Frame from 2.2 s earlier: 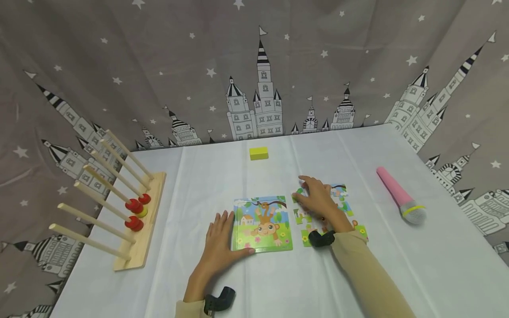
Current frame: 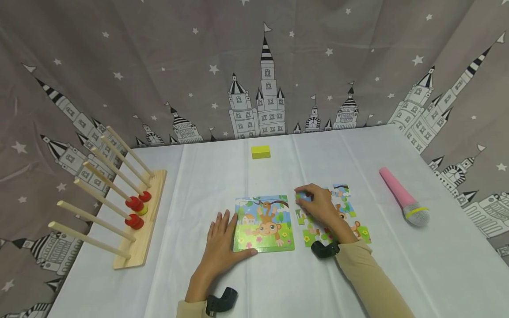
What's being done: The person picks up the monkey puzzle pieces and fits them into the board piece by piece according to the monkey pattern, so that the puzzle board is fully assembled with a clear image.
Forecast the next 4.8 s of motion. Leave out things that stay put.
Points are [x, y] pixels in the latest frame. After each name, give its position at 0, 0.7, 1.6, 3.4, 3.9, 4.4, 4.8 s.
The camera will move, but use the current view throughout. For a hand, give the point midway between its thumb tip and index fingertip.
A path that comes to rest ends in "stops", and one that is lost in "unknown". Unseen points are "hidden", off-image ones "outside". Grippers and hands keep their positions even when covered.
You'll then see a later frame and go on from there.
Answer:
blue sky and leaves corner puzzle piece: [303, 195] [264, 200] [246, 205] stops
right hand: [286, 196] [249, 202] [231, 205] [232, 205] [232, 205] [231, 205] [242, 201]

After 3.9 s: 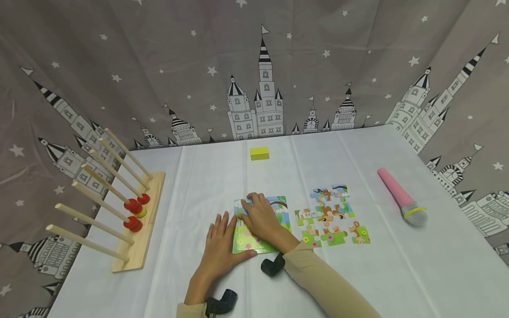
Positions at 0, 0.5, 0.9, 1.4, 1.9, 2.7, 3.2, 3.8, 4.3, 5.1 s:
right hand: [231, 206] [230, 206] [241, 202] [286, 189] [315, 185] [312, 190] [312, 192] [313, 192] [313, 190] [309, 194]

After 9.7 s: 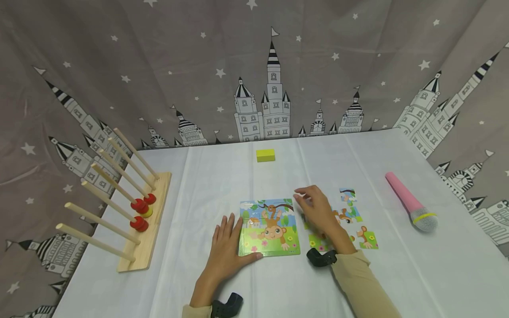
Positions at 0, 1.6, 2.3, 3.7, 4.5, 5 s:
branch tip corner puzzle piece: [348, 193] [348, 192] [349, 193] [320, 195] [283, 205] [283, 206]
right hand: [286, 194] [338, 192] [339, 191] [304, 191] [268, 204] [268, 206]

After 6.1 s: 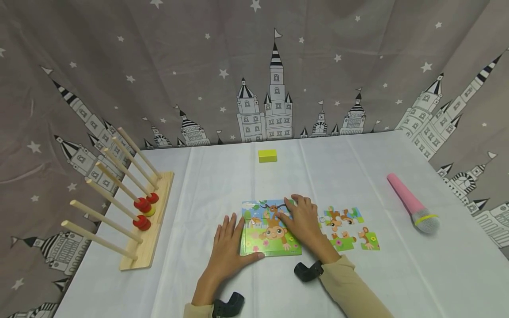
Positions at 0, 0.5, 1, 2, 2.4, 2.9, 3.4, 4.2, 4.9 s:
right hand: [271, 206] [271, 206] [272, 205] [305, 204] [303, 210] [302, 219] stops

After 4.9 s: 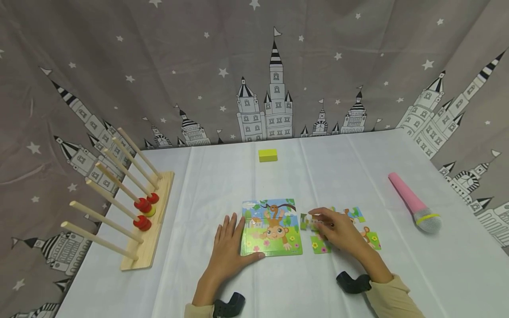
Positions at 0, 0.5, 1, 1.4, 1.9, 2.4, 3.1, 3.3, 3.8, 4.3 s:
green edge puzzle piece with little house: [310, 221] [296, 218] [272, 218] [259, 220] [255, 223] stops
right hand: [302, 219] [288, 213] [262, 214] [249, 215] [246, 219] stops

